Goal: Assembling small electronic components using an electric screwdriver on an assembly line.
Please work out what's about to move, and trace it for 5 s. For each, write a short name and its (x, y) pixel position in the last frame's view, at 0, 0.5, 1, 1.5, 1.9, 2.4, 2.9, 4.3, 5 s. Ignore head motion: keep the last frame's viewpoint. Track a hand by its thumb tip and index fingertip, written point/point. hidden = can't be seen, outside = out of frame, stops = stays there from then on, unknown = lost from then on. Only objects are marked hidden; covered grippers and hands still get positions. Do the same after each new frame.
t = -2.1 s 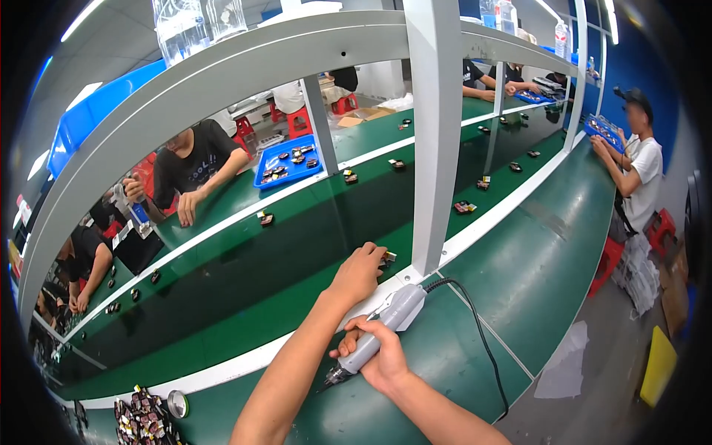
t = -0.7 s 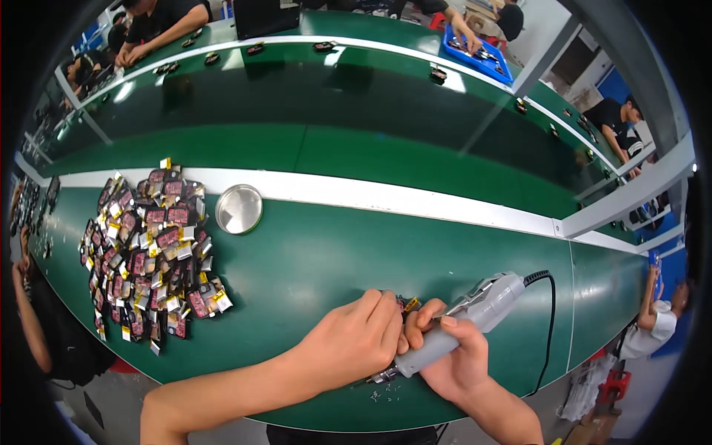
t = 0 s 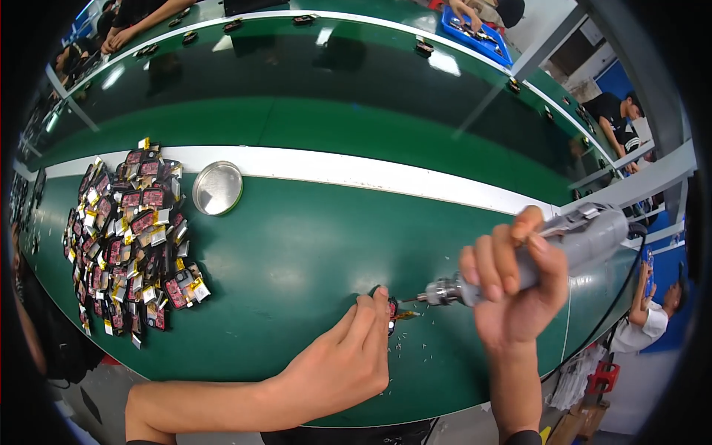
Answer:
gray electric screwdriver: (534, 258) (515, 263) (521, 267) (527, 286) (502, 238) (527, 227) (524, 225) (523, 257) (527, 263)
small black and pink electronic module: (393, 311) (395, 313) (396, 314) (407, 306) (132, 221) hidden hidden hidden hidden
left hand: (354, 342)/(374, 311) (360, 332)/(374, 310) (363, 335)/(377, 311) (372, 335)/(392, 303) (143, 253)/(131, 227) (362, 316)/(381, 299) (385, 312)/(404, 296) (386, 299)/(386, 310) (385, 300)/(381, 311)
right hand: (543, 232)/(525, 225) (517, 244)/(501, 246) (500, 258)/(485, 270) (471, 310)/(471, 299) (500, 220)/(488, 219) (528, 204)/(512, 201) (523, 201)/(510, 196) (537, 229)/(519, 227) (536, 232)/(519, 236)

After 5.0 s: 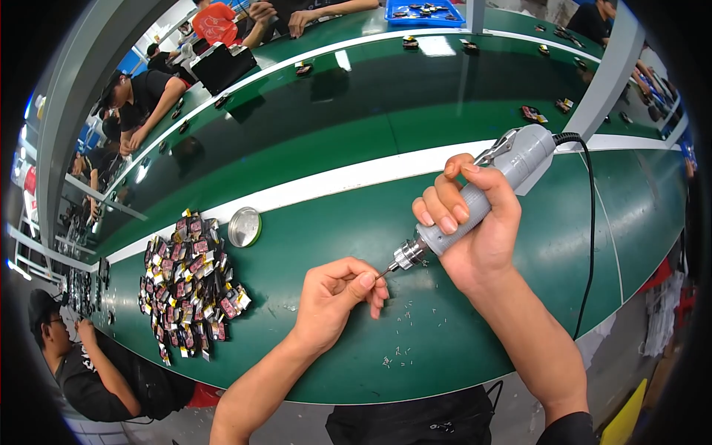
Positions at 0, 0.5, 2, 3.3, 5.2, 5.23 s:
gray electric screwdriver: (481, 198) (480, 199) (569, 202) (556, 211) (466, 212) (465, 213)
small black and pink electronic module: (533, 115) (533, 115) (533, 115) (402, 261) (346, 283) (348, 283)
left hand: (370, 273)/(377, 285) (367, 272)/(374, 287) (396, 271)/(388, 292) (373, 294)/(385, 263) (369, 320)/(374, 306) (369, 320)/(374, 306)
right hand: (475, 165)/(458, 176) (470, 168)/(455, 178) (567, 183)/(557, 187) (555, 188)/(545, 195) (463, 186)/(441, 197) (463, 185)/(441, 197)

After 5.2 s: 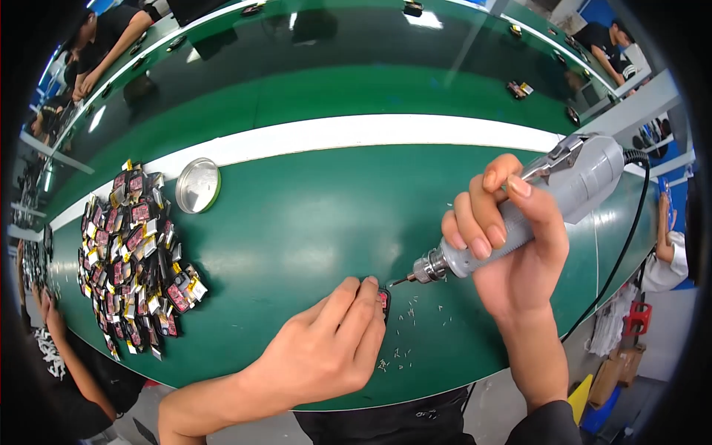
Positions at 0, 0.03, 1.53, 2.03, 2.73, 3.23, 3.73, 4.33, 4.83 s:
gray electric screwdriver: (523, 211) (523, 211) (538, 213) (529, 232) (530, 164) (530, 161) (533, 166) (519, 178) (519, 199)
small black and pink electronic module: (383, 303) (384, 303) (387, 310) (341, 346) hidden hidden hidden hidden hidden
left hand: (359, 315)/(369, 301) (359, 315)/(369, 301) (355, 335)/(369, 306) (324, 330)/(337, 297) (383, 259)/(399, 236) (406, 250)/(420, 239) (405, 251)/(426, 239) (348, 252)/(355, 249) (377, 271)/(383, 281)
right hand: (523, 179)/(496, 185) (524, 178)/(496, 185) (398, 276)/(417, 272) (511, 230)/(478, 215) (536, 139)/(520, 133) (534, 134)/(519, 131) (533, 137)/(519, 135) (521, 146)/(507, 145) (531, 165)/(518, 164)

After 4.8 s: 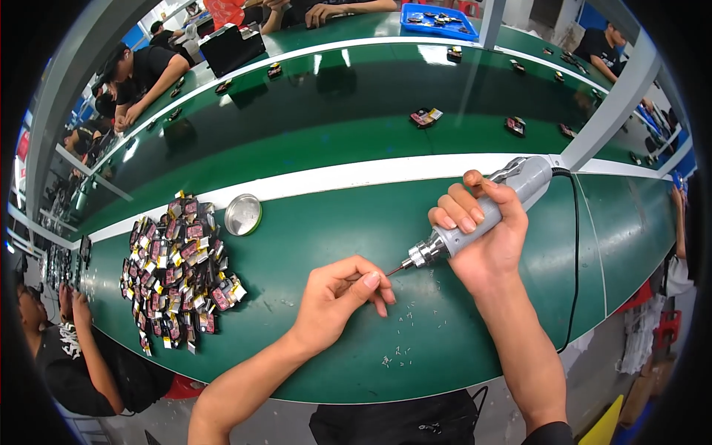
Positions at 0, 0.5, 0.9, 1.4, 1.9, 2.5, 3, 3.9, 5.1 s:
gray electric screwdriver: (485, 212) (485, 215) (482, 219) (502, 193) (482, 198) (462, 221) (422, 318) (444, 237) (411, 221)
small black and pink electronic module: (425, 117) (425, 117) (425, 117) (425, 117) (390, 119) (346, 294) (345, 298) (346, 299) (339, 306)
left hand: (377, 277)/(383, 287) (377, 280)/(383, 294) (383, 281)/(390, 293) (400, 161)/(392, 134) (371, 136)/(370, 121) (342, 296)/(355, 276) (351, 318)/(356, 296) (346, 331)/(357, 304) (349, 326)/(352, 301)
right hand: (493, 184)/(480, 184) (489, 187)/(474, 189) (487, 193)/(472, 196) (498, 172)/(490, 174) (471, 180)/(463, 183) (457, 199)/(445, 204) (402, 305)/(394, 307) (431, 216)/(416, 229) (349, 259)/(367, 265)

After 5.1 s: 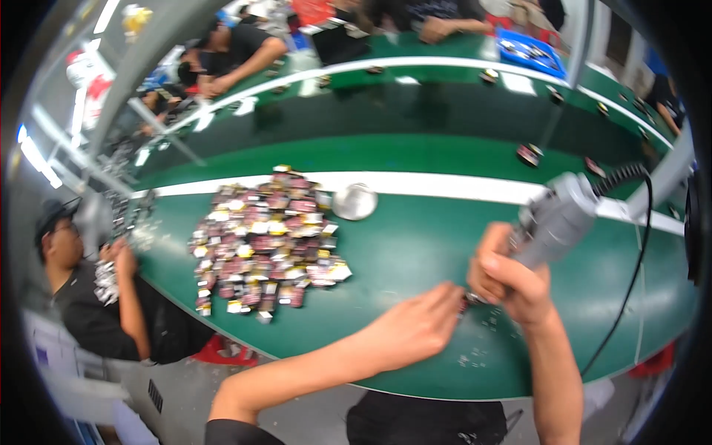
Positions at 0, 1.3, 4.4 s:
gray electric screwdriver: (540, 236) (612, 253) hidden
left hand: (441, 325)/(450, 302) (501, 287)/(513, 281) (510, 237)/(508, 254)
right hand: (486, 259)/(494, 267) (615, 229)/(606, 231) unknown

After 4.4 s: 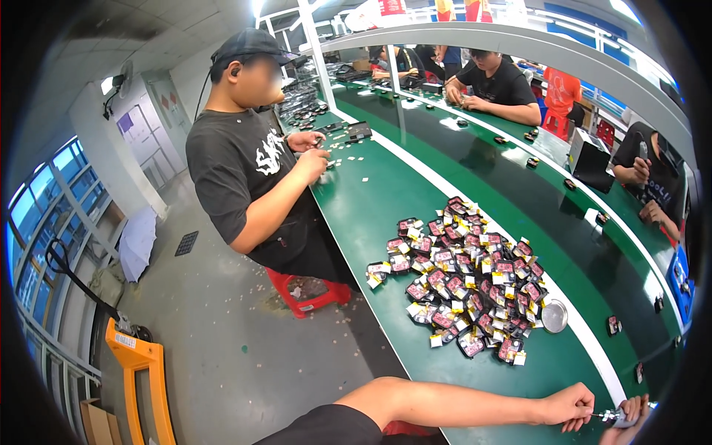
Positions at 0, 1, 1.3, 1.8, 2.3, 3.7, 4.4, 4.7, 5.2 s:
gray electric screwdriver: hidden (624, 423) (629, 411) (623, 412) (619, 408) (580, 440) (604, 419) stops
small black and pink electronic module: (613, 325) (613, 325) (613, 325) (578, 290) (532, 403) (511, 438) outside outside outside
left hand: (590, 408)/(581, 418) (582, 415)/(573, 423) (579, 383)/(580, 383) (588, 312)/(591, 294) (535, 411)/(554, 396) (504, 432)/(524, 416) stops

